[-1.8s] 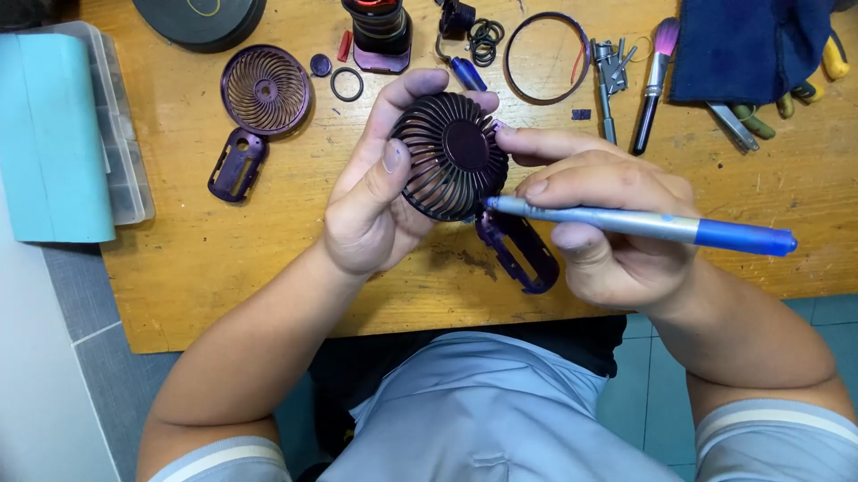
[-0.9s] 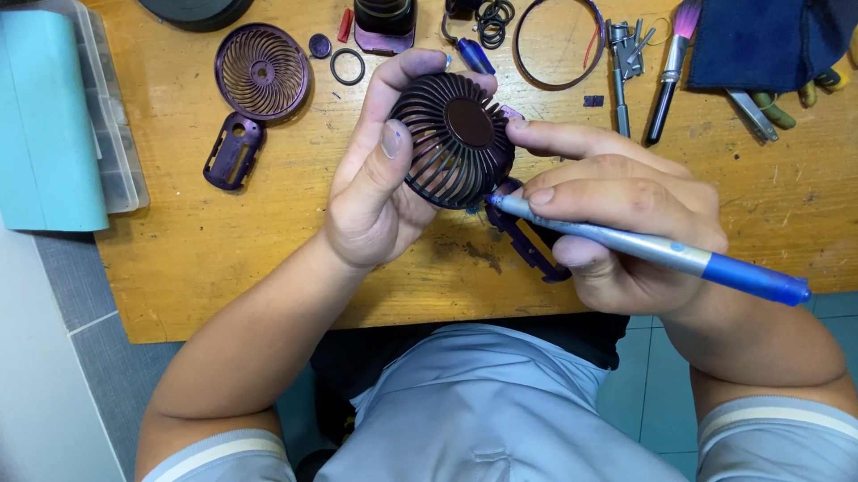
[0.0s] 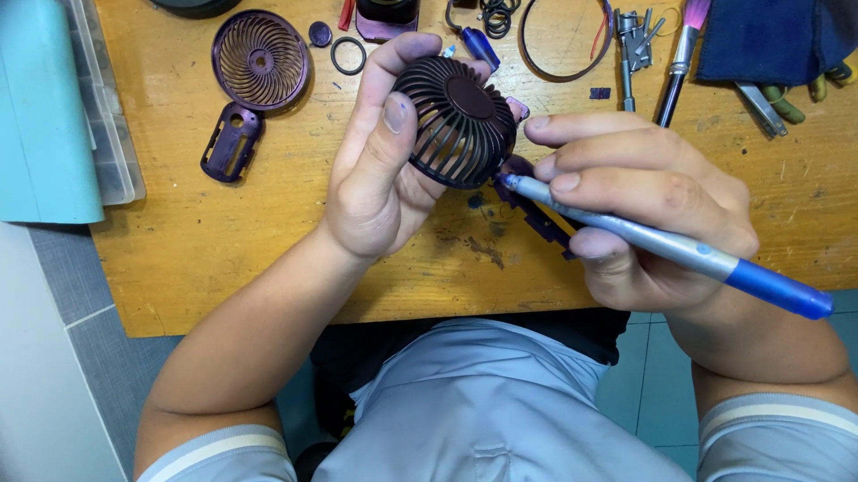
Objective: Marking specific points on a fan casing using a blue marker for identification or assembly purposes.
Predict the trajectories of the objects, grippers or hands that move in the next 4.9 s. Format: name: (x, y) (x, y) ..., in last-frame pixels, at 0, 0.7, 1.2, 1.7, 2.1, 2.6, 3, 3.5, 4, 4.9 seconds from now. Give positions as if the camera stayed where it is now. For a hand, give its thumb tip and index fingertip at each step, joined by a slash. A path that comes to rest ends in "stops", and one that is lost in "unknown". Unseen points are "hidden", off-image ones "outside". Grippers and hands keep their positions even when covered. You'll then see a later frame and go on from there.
blue and silver marker: (668, 245) (653, 212) (655, 225) (643, 240) (650, 234) (646, 247) (643, 241) (638, 248) (681, 217) (660, 227)
left hand: (405, 105)/(431, 47) (412, 85)/(434, 72) (413, 90)/(434, 71) (414, 91)/(438, 68) (414, 92)/(436, 70) (419, 100)/(435, 69) (418, 102)/(432, 68) (418, 104)/(431, 66) (418, 106)/(436, 64) (421, 108)/(444, 62)
right hand: (585, 241)/(563, 188) (568, 194)/(560, 153) (566, 210)/(551, 169) (554, 229)/(538, 194) (557, 222)/(546, 186) (559, 239)/(542, 198) (556, 233)/(545, 192) (557, 235)/(543, 197) (603, 222)/(578, 179) (577, 231)/(555, 189)

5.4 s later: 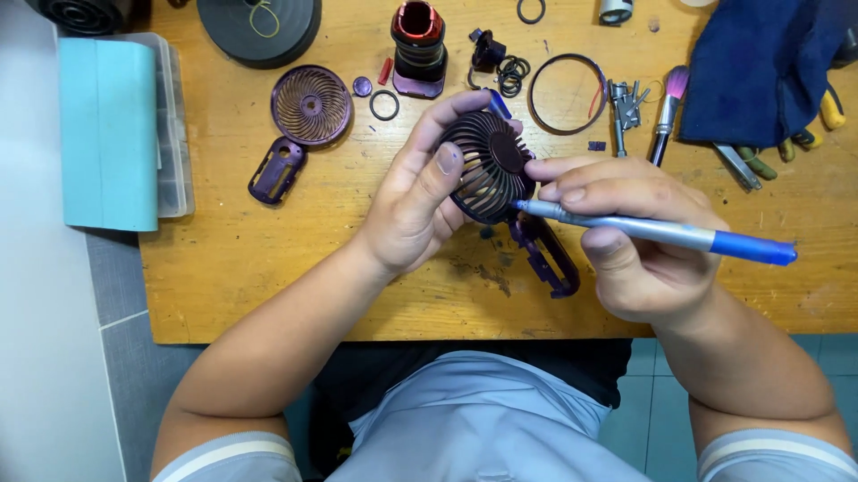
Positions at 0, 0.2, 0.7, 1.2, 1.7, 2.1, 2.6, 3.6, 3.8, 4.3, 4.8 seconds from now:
blue and silver marker: (654, 230) (653, 232) (653, 235) (651, 258) (662, 244) (629, 267) (654, 245) (640, 263) (642, 263) (653, 250) (648, 253)
left hand: (455, 152)/(483, 101) (455, 151)/(483, 89) (453, 149)/(493, 96) (444, 149)/(493, 99) (439, 141)/(491, 106) (438, 136)/(488, 111) (441, 134)/(490, 113) (443, 137)/(491, 113) stops
right hand: (599, 232)/(569, 204) (596, 237)/(568, 206) (597, 241)/(571, 205) (587, 261)/(564, 223) (604, 252)/(579, 211) (564, 269)/(544, 229) (591, 244)/(577, 203) (573, 265)/(556, 227) (578, 266)/(555, 231) (587, 251)/(570, 211) (578, 251)/(565, 216)

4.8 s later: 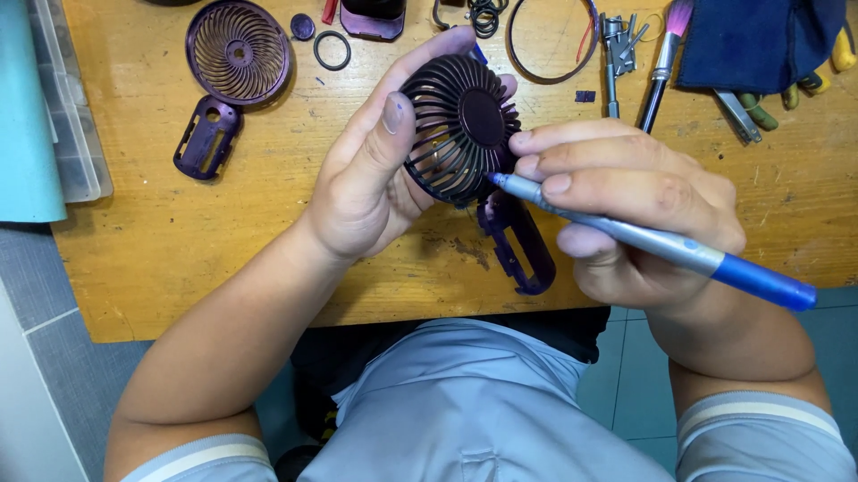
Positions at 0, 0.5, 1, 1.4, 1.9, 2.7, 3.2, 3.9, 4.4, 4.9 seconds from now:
dark purple domed fan casing with handle: (475, 155) (472, 158) (471, 157) (470, 159) (467, 156) (469, 152) (468, 150) (465, 142) (468, 147) (459, 136)
blue and silver marker: (652, 240) (660, 229) (650, 216) (657, 207) (654, 222) (635, 222) (638, 226) (640, 236) (652, 224) (641, 249)
left hand: (402, 102)/(464, 39) (407, 111)/(462, 32) (412, 127)/(458, 30) (410, 130)/(460, 29) (406, 129)/(459, 27) (410, 140)/(455, 24) (407, 141)/(453, 24) (406, 136)/(448, 26) (409, 142)/(449, 31) (405, 124)/(434, 36)
right hand: (568, 238)/(552, 194) (582, 237)/(562, 185) (575, 221)/(555, 172) (577, 224)/(551, 175) (574, 235)/(545, 190) (555, 224)/(541, 177) (555, 230)/(540, 183) (562, 244)/(531, 195) (576, 229)/(555, 174) (566, 244)/(555, 192)

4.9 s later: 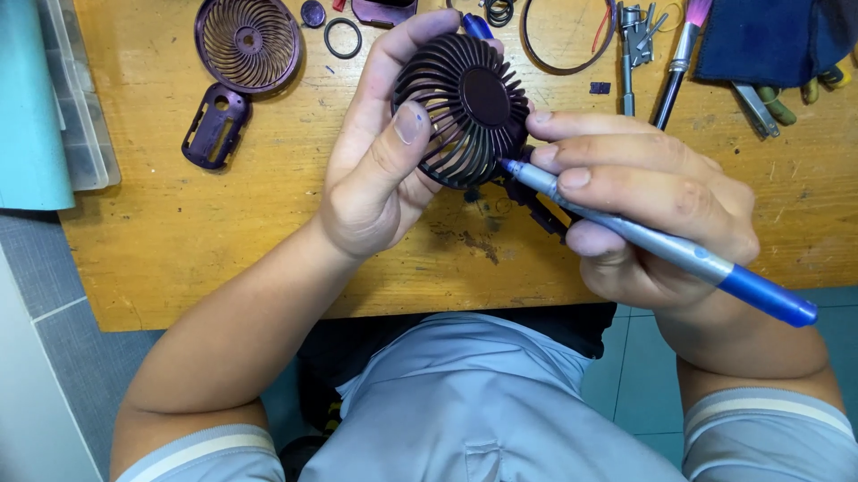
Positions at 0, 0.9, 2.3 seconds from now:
left hand: (418, 112)/(448, 23) (417, 112)/(438, 21) (425, 98)/(444, 48)
right hand: (582, 237)/(570, 184) (579, 247)/(557, 196) (584, 235)/(572, 182)

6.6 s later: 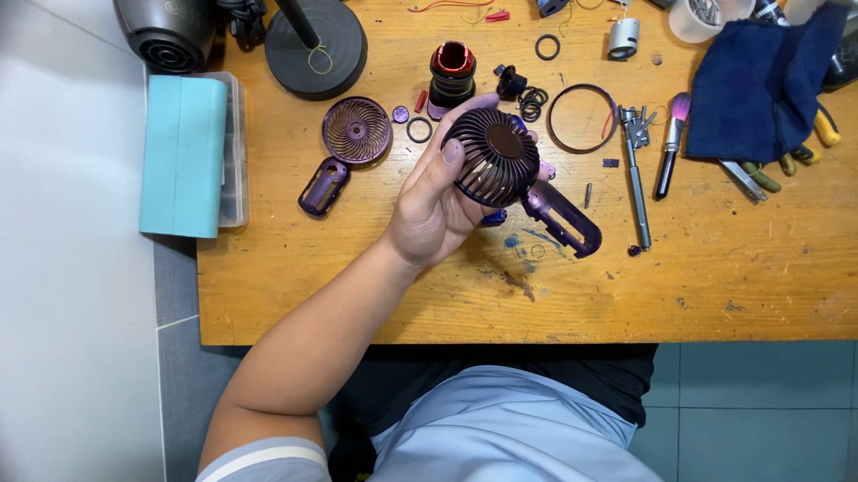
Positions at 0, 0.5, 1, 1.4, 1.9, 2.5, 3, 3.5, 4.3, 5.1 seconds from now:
blue and silver marker: hidden hidden hidden (653, 210) (652, 227) (642, 230) (640, 235) (638, 239) stops
left hand: (457, 148)/(494, 100) (456, 145)/(490, 100) (471, 162)/(498, 104) (487, 189)/(507, 122) (486, 175)/(510, 126) (489, 177)/(507, 126) (487, 178)/(507, 127) (483, 176)/(504, 126) (477, 166)/(492, 122) (475, 163)/(490, 122)

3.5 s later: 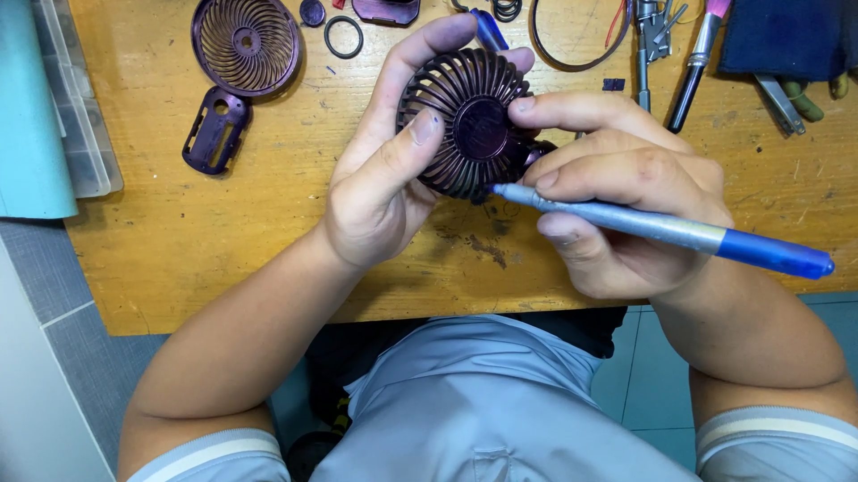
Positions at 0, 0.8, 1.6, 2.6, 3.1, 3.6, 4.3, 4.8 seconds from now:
blue and silver marker: (660, 228) (656, 236) (653, 234) (660, 235) (650, 243) (655, 243) (638, 257) (630, 255)
left hand: (428, 126)/(465, 29) (420, 105)/(448, 22) (419, 98)/(446, 21) (414, 85)/(439, 36) (411, 82)/(438, 40) (407, 78)/(437, 44) (407, 74)/(438, 46) (413, 77)/(441, 45)
right hand: (551, 214)/(545, 185) (556, 226)/(550, 182) (546, 231)/(542, 188) (560, 225)/(563, 177) (549, 238)/(547, 187) (551, 238)/(554, 187) (537, 249)/(535, 202) (537, 247)/(531, 202)

